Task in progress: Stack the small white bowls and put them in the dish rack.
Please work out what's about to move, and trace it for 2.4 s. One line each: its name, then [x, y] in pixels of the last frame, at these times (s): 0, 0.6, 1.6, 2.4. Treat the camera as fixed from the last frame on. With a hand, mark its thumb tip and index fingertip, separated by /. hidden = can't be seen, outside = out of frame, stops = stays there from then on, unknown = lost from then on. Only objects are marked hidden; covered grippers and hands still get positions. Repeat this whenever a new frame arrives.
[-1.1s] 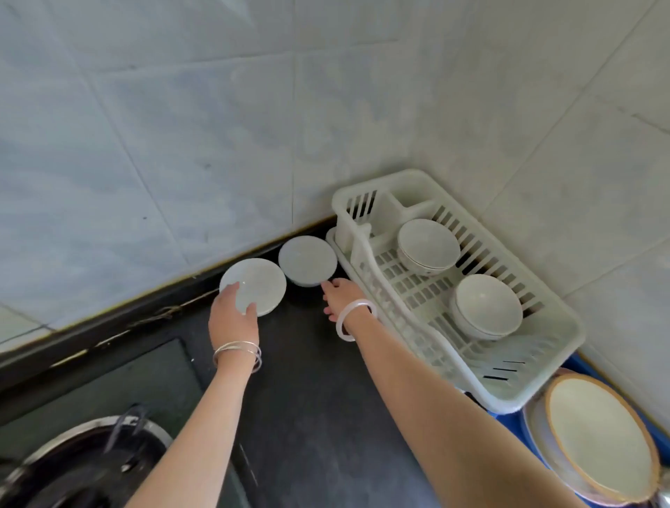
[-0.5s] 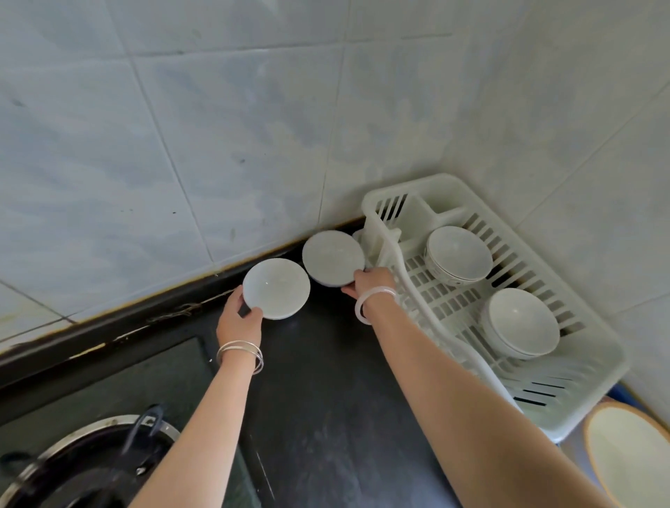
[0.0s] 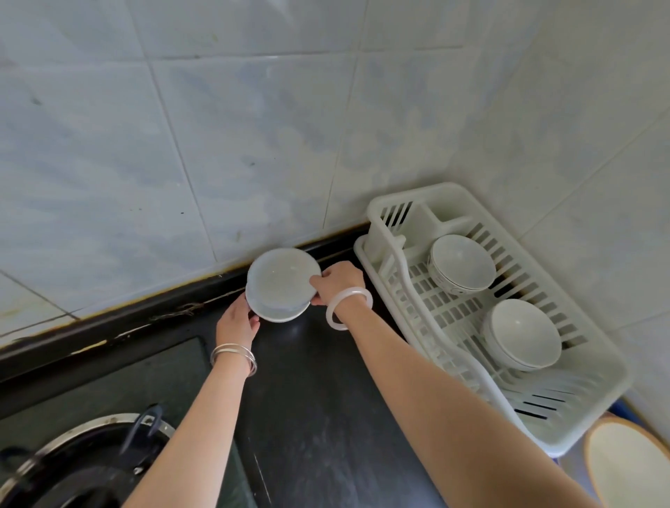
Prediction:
small white bowl: [278, 296] [282, 295] [467, 294] [458, 318]
small white bowl: [284, 280] [281, 286] [473, 286] [462, 312]
left hand: [247, 300]/[251, 291] [259, 303]/[249, 284] [435, 288]/[439, 270] [433, 299]/[434, 292]
right hand: [314, 280]/[316, 288] [310, 293]/[308, 282] [492, 315]/[487, 308] [471, 343]/[475, 338]

